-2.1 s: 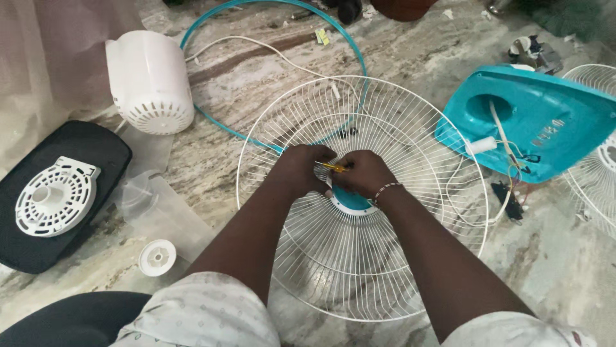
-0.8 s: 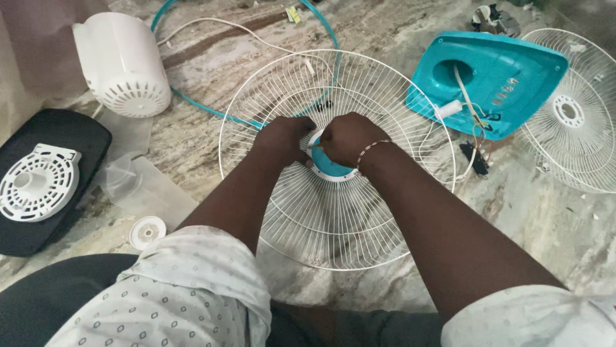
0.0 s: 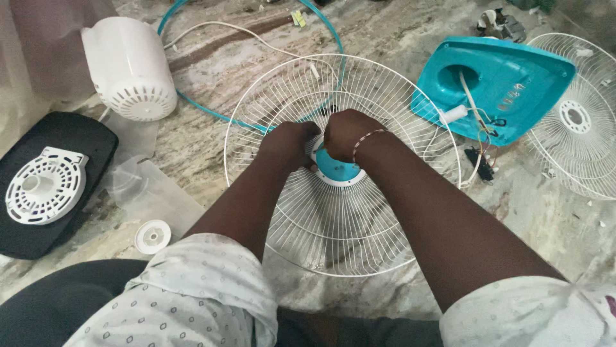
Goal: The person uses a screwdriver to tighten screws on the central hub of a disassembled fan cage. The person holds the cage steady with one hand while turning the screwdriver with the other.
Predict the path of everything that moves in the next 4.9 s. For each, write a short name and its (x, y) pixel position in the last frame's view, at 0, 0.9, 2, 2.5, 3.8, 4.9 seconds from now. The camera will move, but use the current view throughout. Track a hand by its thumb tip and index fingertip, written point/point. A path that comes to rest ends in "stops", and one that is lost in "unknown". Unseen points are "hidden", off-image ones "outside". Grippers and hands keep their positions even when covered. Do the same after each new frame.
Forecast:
small yellow-handled screwdriver: hidden hidden hidden (328, 155) (381, 148) (376, 126)
left hand: (310, 174)/(315, 134) (311, 172)/(316, 135) (312, 166)/(312, 139) (310, 174)/(316, 136) (339, 175)/(336, 169) (367, 123)/(359, 130)
right hand: (330, 151)/(331, 147) (326, 154)/(339, 155) (325, 149)/(326, 143) (326, 151)/(327, 158) (380, 153)/(383, 153) (365, 129)/(364, 126)

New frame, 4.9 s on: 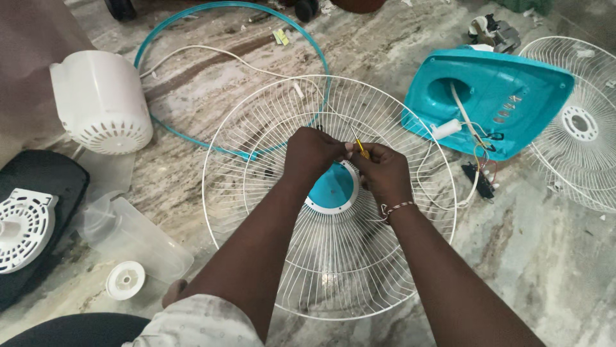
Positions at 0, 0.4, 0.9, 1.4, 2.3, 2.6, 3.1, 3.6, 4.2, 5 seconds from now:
small yellow-handled screwdriver: (362, 148) (362, 153) (357, 152) (358, 150) (354, 146) (345, 152) (340, 167) (344, 161) (343, 149) (345, 144)
left hand: (351, 146)/(345, 152) (330, 173)/(337, 158) (341, 172)/(346, 162) (330, 166)/(329, 165) (321, 164)/(319, 162) (324, 165)/(325, 156) (317, 161)/(319, 155) (317, 168)/(320, 158) (315, 163)/(318, 156) (315, 162)/(321, 157)
right hand: (349, 153)/(350, 149) (359, 161)/(354, 163) (356, 164)/(362, 172) (358, 161)/(354, 162) (352, 153)/(350, 155) (335, 158)/(337, 155) (335, 173)/(341, 169) (335, 170)/(344, 167) (336, 159)/(338, 158) (340, 157)/(344, 156)

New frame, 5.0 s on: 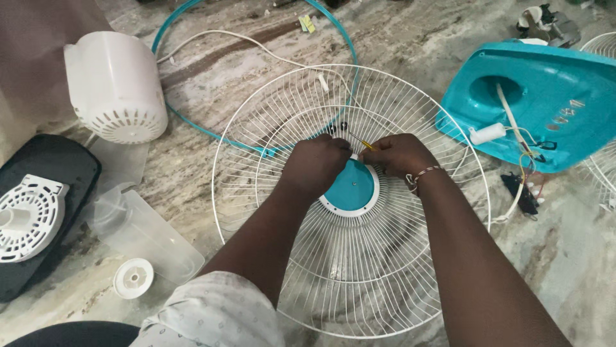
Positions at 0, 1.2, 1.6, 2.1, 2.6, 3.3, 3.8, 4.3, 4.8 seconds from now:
small yellow-handled screwdriver: (369, 146) (368, 144) (369, 147) (374, 145) (374, 153) (372, 157) (373, 162) (369, 158) (368, 158)
left hand: (338, 163)/(344, 158) (351, 181)/(348, 180) (361, 186)/(347, 182) (362, 190)/(352, 171) (352, 197)/(354, 175) (353, 198)/(352, 167) (353, 194)/(347, 175) stops
right hand: (363, 159)/(367, 158) (360, 152)/(362, 154) (361, 153)/(365, 140) (363, 151)/(369, 143) (367, 159)/(371, 148) (369, 171)/(370, 153) (369, 176)/(372, 160) (366, 170)/(368, 155) (365, 169)/(368, 155)

